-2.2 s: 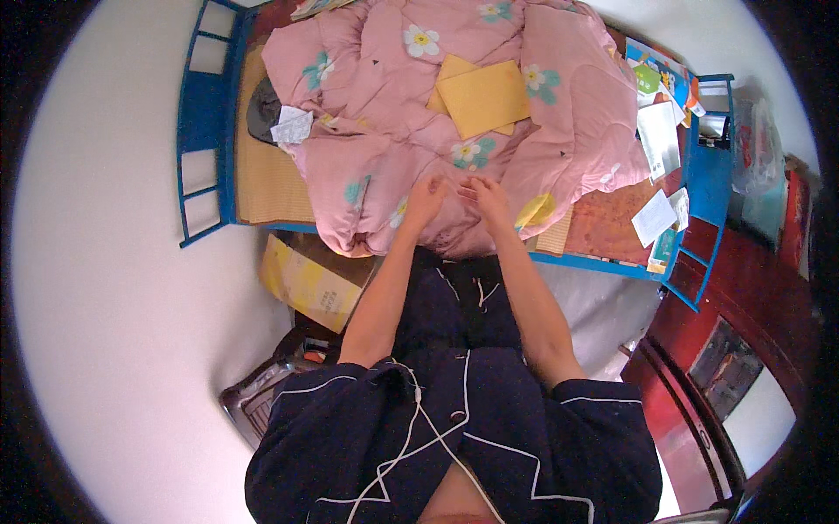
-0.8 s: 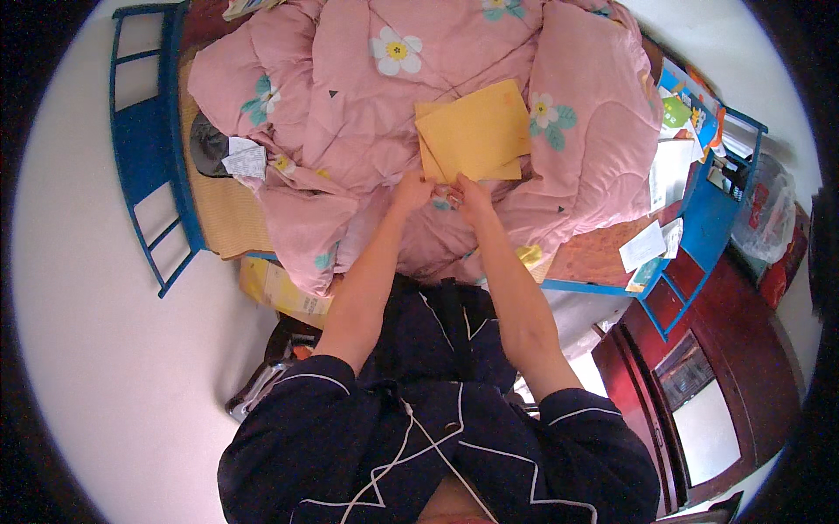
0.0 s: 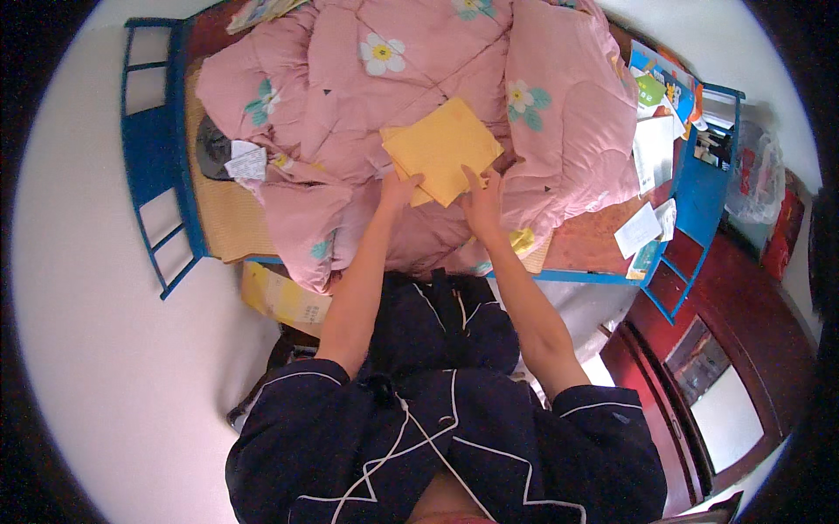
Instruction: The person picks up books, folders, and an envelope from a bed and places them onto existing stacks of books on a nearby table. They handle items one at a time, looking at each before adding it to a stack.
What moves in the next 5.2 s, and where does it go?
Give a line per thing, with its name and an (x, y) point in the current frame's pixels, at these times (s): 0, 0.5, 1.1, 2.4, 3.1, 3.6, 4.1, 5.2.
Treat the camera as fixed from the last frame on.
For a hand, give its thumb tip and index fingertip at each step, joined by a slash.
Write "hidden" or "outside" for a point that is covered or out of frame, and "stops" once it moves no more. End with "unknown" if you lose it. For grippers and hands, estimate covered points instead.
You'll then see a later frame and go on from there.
stack of yellow notebooks: (442, 152) (401, 243) (476, 313) (500, 413) (532, 425) (546, 435) (546, 440) (556, 427)
left hand: (420, 176)/(414, 166) (362, 236)/(371, 224) (435, 288)/(437, 273) (512, 400)/(513, 394) (545, 418)/(543, 414) (557, 428)/(556, 424) (559, 434)/(557, 431) (568, 425)/(567, 421)
right hand: (463, 198)/(467, 173) (430, 243)/(429, 228) (487, 321)/(491, 308) (490, 411)/(485, 411) (515, 422)/(510, 423) (532, 436)/(527, 437) (529, 442)/(529, 439) (534, 434)/(530, 435)

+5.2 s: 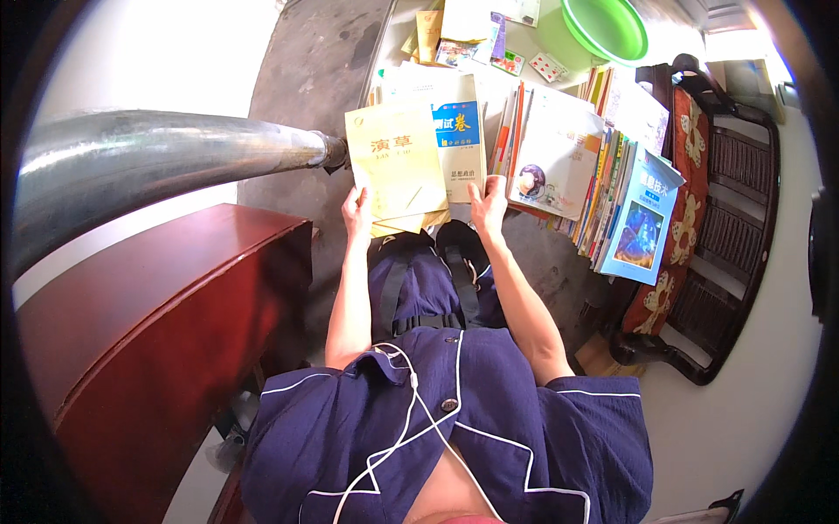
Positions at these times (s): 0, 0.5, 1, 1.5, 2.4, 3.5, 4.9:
blue and white test booklet: (454, 139) (476, 138) (530, 151) (521, 166) (626, 208) (640, 220) (640, 220)
left hand: (367, 188)/(369, 185) (374, 179)/(377, 180) (383, 174)/(373, 169) (475, 196)/(476, 188) (595, 222)/(584, 219) (519, 215)/(514, 218) (377, 193)/(369, 195)
right hand: (473, 184)/(483, 183) (509, 184)/(505, 177) (564, 209)/(558, 199) (558, 224)/(550, 214) (638, 261)/(632, 254) (594, 233)/(606, 219) (450, 188)/(460, 178)

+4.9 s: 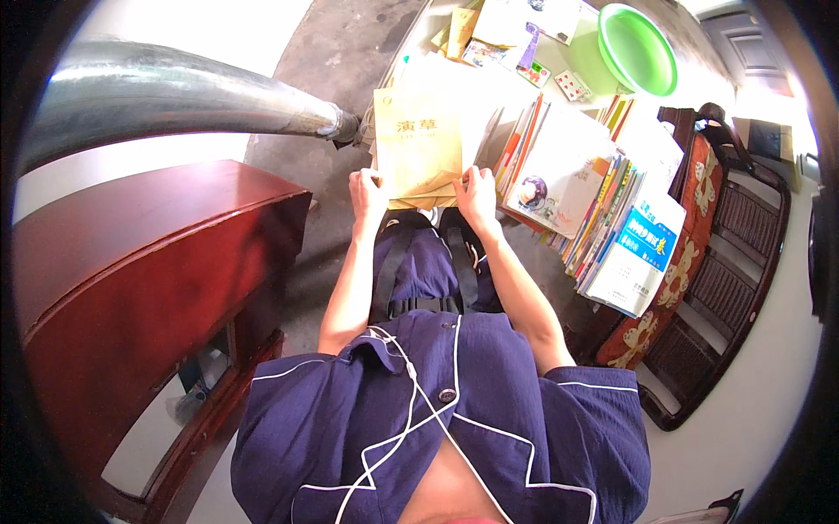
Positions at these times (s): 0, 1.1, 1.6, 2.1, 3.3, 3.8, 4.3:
stack of yellow notebooks: (418, 144) (424, 149) (434, 132) (438, 140) hidden hidden hidden
left hand: (384, 176)/(375, 176) (379, 175)/(377, 178) (403, 146)/(404, 137) (496, 228)/(500, 225) (477, 423)/(476, 419) (456, 434)/(454, 429) (426, 450)/(427, 444)
right hand: (456, 184)/(468, 177) (453, 195)/(459, 195) (464, 194)/(468, 194) (491, 256)/(489, 254) (460, 417)/(460, 412) (443, 429)/(443, 425) (415, 439)/(416, 435)

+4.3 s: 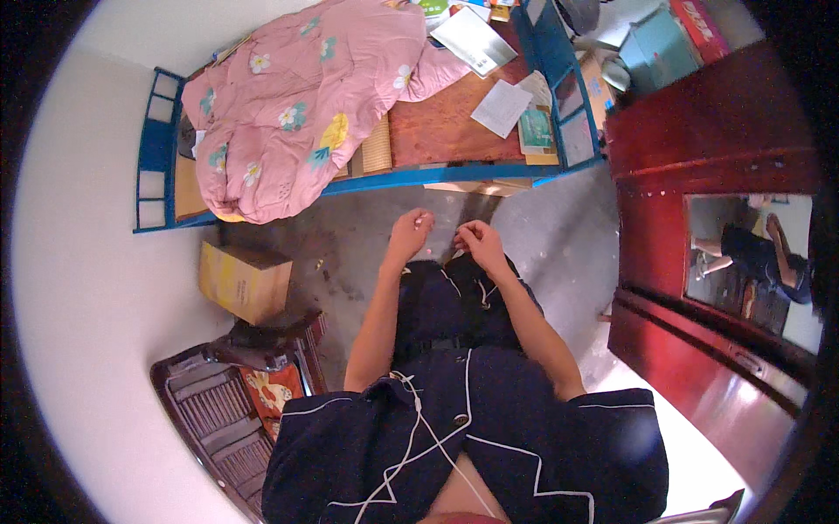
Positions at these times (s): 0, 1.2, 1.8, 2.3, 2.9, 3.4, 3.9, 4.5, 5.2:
left hand: (430, 218)/(429, 219) (373, 148)/(377, 151) (398, 120)/(399, 122) (416, 86)/(418, 87) (448, 66)/(446, 67) (449, 79)/(447, 77) (461, 66)/(458, 75) (441, 60)/(442, 67) (438, 57)/(439, 62)
right hand: (461, 231)/(459, 234) (399, 169)/(398, 173) (417, 136)/(416, 142) (454, 117)/(453, 121) (460, 74)/(457, 78) (469, 74)/(466, 76) (469, 80)/(467, 83) (464, 83)/(461, 88) (471, 72)/(466, 77)

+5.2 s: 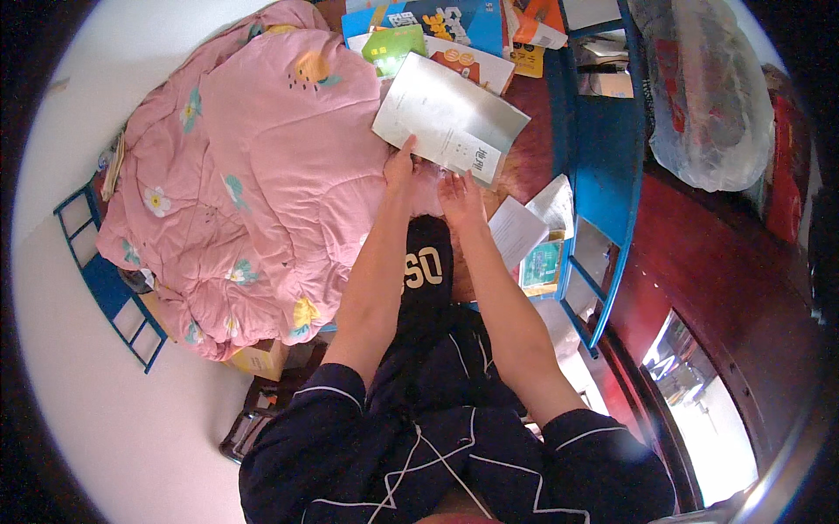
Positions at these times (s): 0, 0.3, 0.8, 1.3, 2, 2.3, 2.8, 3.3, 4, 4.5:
pale gray geography book: (451, 118) (459, 142) (490, 250) (488, 318) (445, 358) (465, 393) (481, 428) (485, 445) (486, 474) (463, 486)
dark blue illustrated book: hidden hidden (487, 200) (414, 335) (414, 341) (466, 383) (503, 431) (511, 448) (508, 471) (489, 488)
left hand: (412, 137)/(416, 145) (428, 166)/(428, 171) (454, 278)/(450, 268) (388, 330)/(414, 311) (394, 369)/(398, 353) (424, 397)/(425, 378) (462, 429)/(468, 415) (486, 442)/(488, 432) (502, 458)/(504, 453) (497, 478)/(493, 471)
right hand: (467, 169)/(458, 171) (473, 175)/(459, 174) (483, 254)/(487, 234) (491, 319)/(497, 296) (459, 360)/(467, 339) (468, 395)/(476, 379) (472, 430)/(474, 421) (474, 452)/(477, 444) (476, 473)/(473, 471) (447, 485)/(447, 483)

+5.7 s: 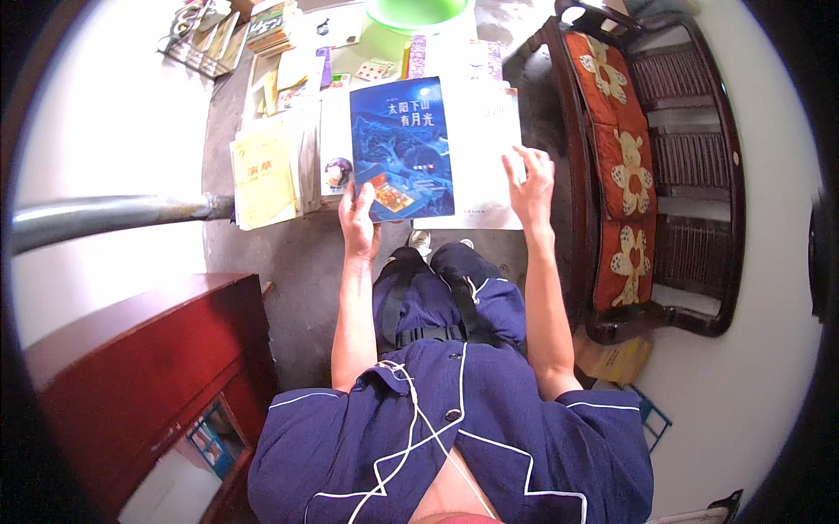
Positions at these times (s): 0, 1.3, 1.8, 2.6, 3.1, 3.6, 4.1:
dark blue illustrated book: (401, 149) (472, 163) (464, 81) (375, 74) (365, 83) (367, 84) (360, 82)
left hand: (365, 185)/(371, 173) (444, 169)/(445, 187) (444, 98)/(448, 117) (393, 99)/(403, 106) (400, 93)/(392, 111) (400, 96)/(390, 115) (401, 103)/(395, 114)
right hand: (505, 159)/(513, 148) (512, 190)/(511, 188) (513, 98)/(514, 99) (401, 50)/(402, 50) (391, 61)/(392, 56) (403, 67)/(387, 59) (403, 76)/(397, 78)

